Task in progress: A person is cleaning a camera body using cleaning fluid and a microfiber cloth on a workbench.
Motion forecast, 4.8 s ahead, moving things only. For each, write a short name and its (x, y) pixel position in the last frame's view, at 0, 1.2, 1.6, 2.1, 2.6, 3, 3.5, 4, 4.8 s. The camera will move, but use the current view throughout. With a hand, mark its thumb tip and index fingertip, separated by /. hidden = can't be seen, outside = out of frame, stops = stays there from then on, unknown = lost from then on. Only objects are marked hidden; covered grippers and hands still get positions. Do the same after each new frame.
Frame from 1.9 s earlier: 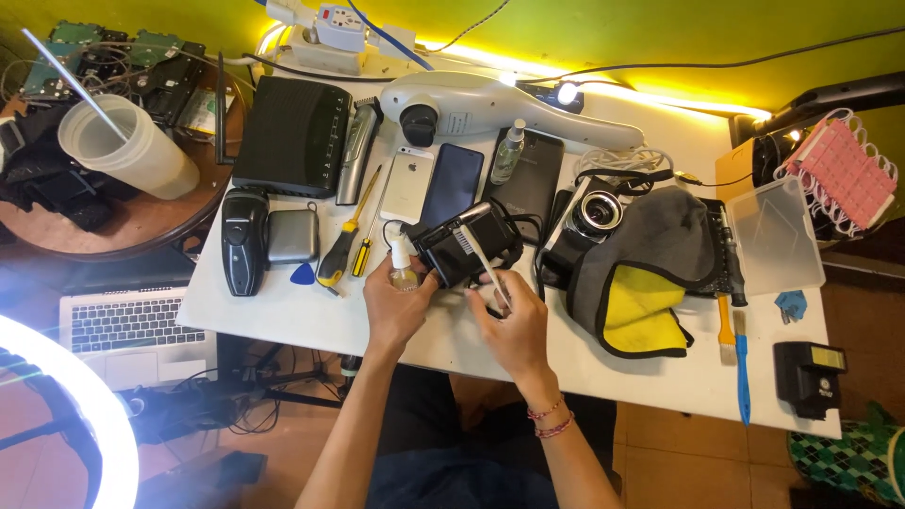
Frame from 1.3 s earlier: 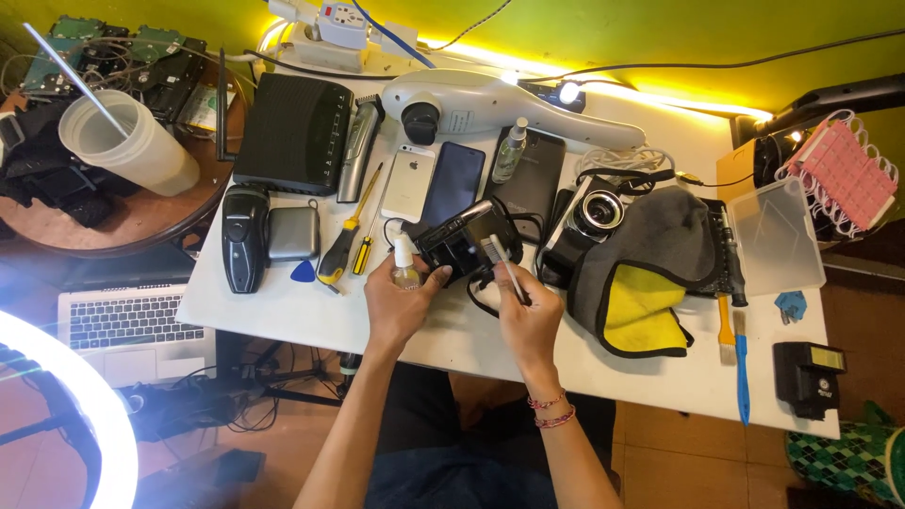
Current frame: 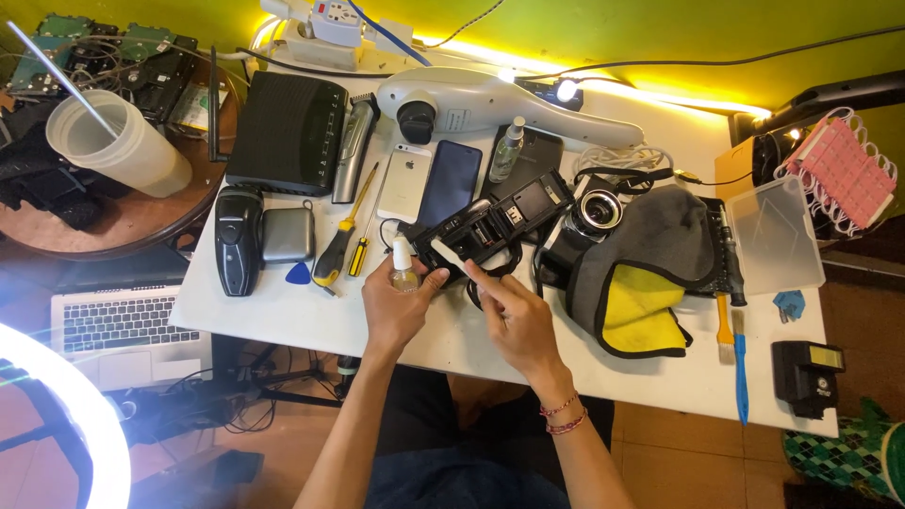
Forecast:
white toothbrush: (462, 267) (499, 251) (492, 250) (478, 243) (486, 235) (473, 245) (467, 254) (465, 262) (491, 240)
left hand: (448, 274)/(423, 276) (449, 275)/(425, 278) (450, 274)/(426, 278) (452, 275)/(427, 278) (452, 276)/(427, 279) (452, 276)/(427, 279) (453, 276)/(426, 279) (455, 277)/(425, 277) (490, 280)/(448, 272)
right hand: (486, 293)/(465, 266) (511, 277)/(501, 246) (504, 277)/(490, 246) (496, 271)/(480, 237) (501, 262)/(490, 230) (486, 273)/(471, 240) (484, 283)/(469, 251) (481, 290)/(470, 259) (488, 274)/(483, 265)

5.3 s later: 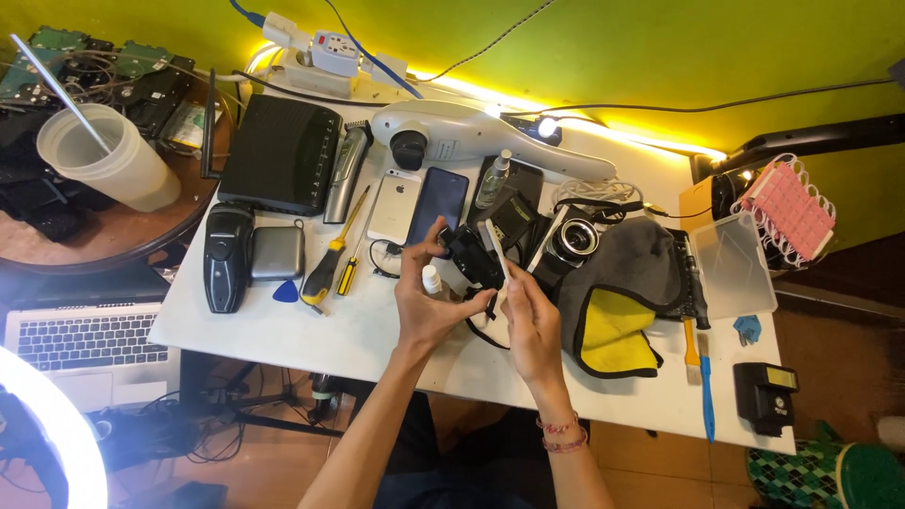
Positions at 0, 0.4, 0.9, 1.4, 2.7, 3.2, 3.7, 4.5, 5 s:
black compact film camera: (478, 250) (484, 249) (482, 247) (486, 248) (484, 248) (482, 249) (463, 257) (441, 255) (447, 254)
white toothbrush: (501, 257) (501, 270) (506, 279) (496, 293) (535, 247) (536, 247) (462, 284) (476, 265) (474, 273)
small clear spray bottle with white nozzle: (434, 284) (444, 276) (441, 271) (446, 273) (429, 260) (422, 269) (402, 282) (378, 271) (389, 266)
left hand: (495, 291)/(441, 257) (494, 286)/(447, 216) (491, 279)/(445, 209) (491, 286)/(454, 215) (478, 255)/(444, 208) (464, 264)/(442, 228) (450, 300)/(407, 238) (412, 278)/(382, 243) (433, 297)/(402, 235)
right hand: (514, 283)/(497, 269) (515, 299)/(504, 269) (523, 308)/(511, 279) (510, 313)/(494, 287) (513, 267)/(513, 259) (511, 266)/(513, 258) (466, 296)/(465, 285) (484, 295)/(484, 266) (483, 299)/(474, 288)

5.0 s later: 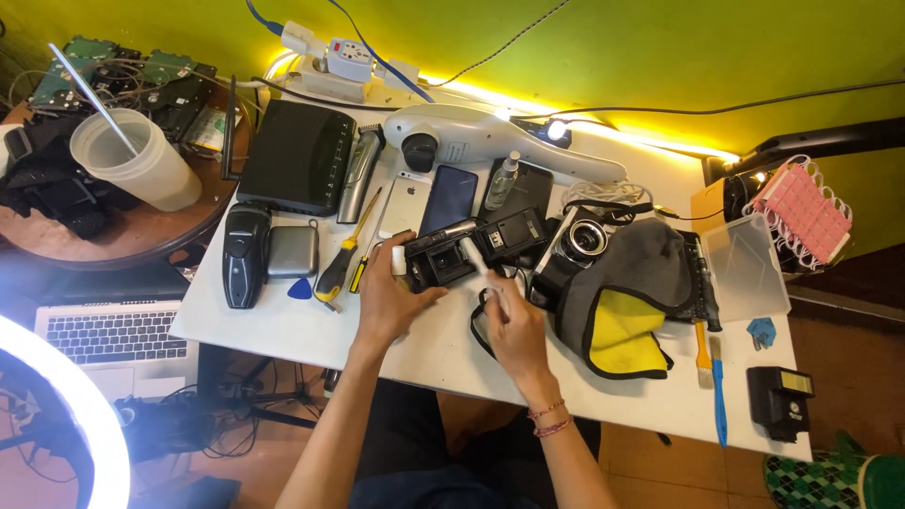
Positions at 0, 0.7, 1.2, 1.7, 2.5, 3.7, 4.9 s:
white toothbrush: (484, 273) (488, 275) (497, 272) (490, 279) (464, 300) (494, 252) (534, 257)
right hand: (492, 298)/(484, 287) (493, 300)/(487, 286) (500, 287)/(494, 272) (495, 302)/(487, 289) (473, 322)/(466, 307) (498, 270)/(492, 258) (531, 280)/(527, 270)

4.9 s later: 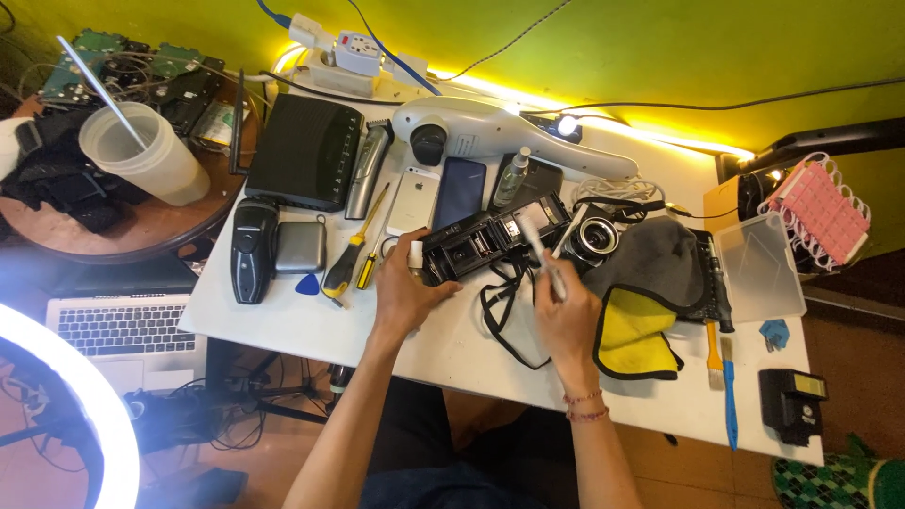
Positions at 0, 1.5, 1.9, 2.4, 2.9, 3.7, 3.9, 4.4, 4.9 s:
white toothbrush: (543, 254) (452, 286) (461, 285) (492, 284) (474, 298) (430, 293) (404, 303) (411, 301) (403, 304)
small clear spray bottle with white nozzle: (416, 257) (416, 256) (418, 257) (418, 257) (419, 257) (390, 275) (377, 283) (368, 287) (376, 283)
left hand: (457, 290)/(426, 231) (452, 286)/(426, 231) (458, 289)/(428, 233) (456, 289)/(429, 233) (456, 289)/(428, 233) (394, 266)/(396, 270) (386, 268)/(384, 267) (381, 276)/(346, 251) (510, 296)/(529, 281)
right hand: (539, 278)/(535, 268) (463, 310)/(455, 297) (472, 305)/(464, 291) (499, 309)/(491, 301) (486, 325)/(478, 316) (437, 319)/(433, 311) (405, 311)/(406, 305) (402, 300)/(411, 296) (540, 280)/(550, 268)

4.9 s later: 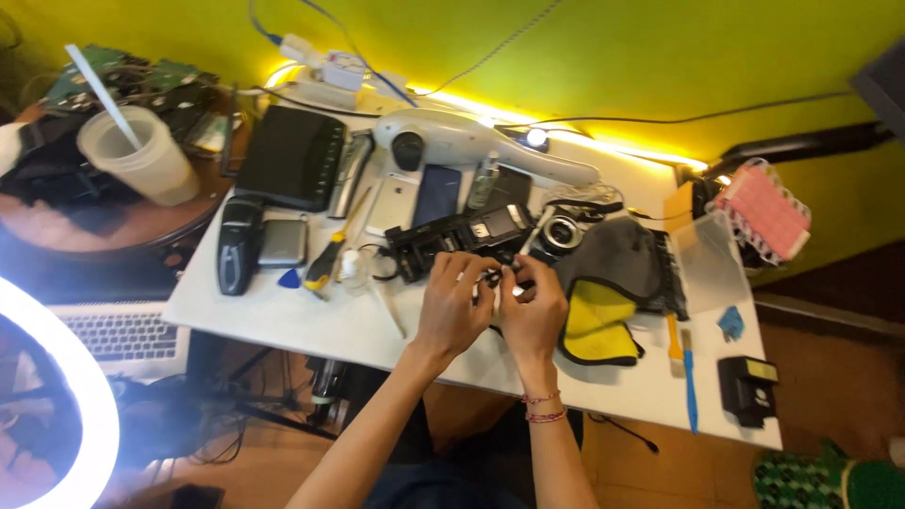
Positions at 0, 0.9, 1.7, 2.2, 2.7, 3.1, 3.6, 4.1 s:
black compact film camera: (440, 243) (440, 243) (457, 240) (452, 244) (458, 246) (445, 252) stops
gray and yellow microfiber cloth: (608, 287) (589, 273) (529, 299) (517, 299) (509, 298) (508, 283) (505, 287) (511, 290)
left hand: (480, 283)/(496, 268) (586, 282)/(594, 275) (434, 276)/(426, 223) (433, 282)/(412, 218) (440, 278)/(427, 229) (437, 282)/(426, 226) (431, 286)/(431, 227) (419, 280)/(394, 210)
right hand: (508, 270)/(517, 258) (615, 296)/(652, 257) (498, 276)/(506, 267) (467, 283)/(478, 265) (460, 290)/(478, 263) (439, 274)/(448, 239) (431, 289)/(436, 251) (444, 299)/(449, 264)

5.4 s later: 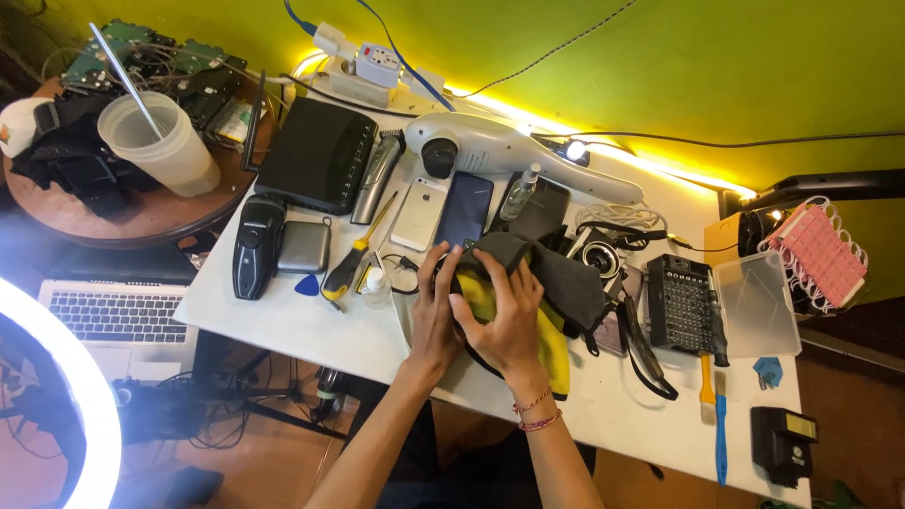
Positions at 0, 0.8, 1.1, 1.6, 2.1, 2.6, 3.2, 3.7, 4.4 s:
black compact film camera: (467, 271) (458, 281) (455, 278) (459, 283) (457, 283) (454, 293) (456, 291) (457, 290) (456, 276)
left hand: (464, 289)/(457, 240) (467, 302)/(421, 235) (467, 301)/(441, 249) (470, 300)/(463, 261) (462, 302)/(457, 261) (463, 290)/(453, 249) (453, 310)/(433, 253) (458, 308)/(431, 250) (466, 312)/(435, 243)
right hand: (452, 299)/(476, 255) (473, 281)/(483, 249) (469, 278)/(484, 247) (471, 295)/(473, 279) (464, 297)/(460, 283) (439, 291)/(442, 273) (462, 281)/(454, 271) (477, 273)/(466, 253) (469, 305)/(462, 276)

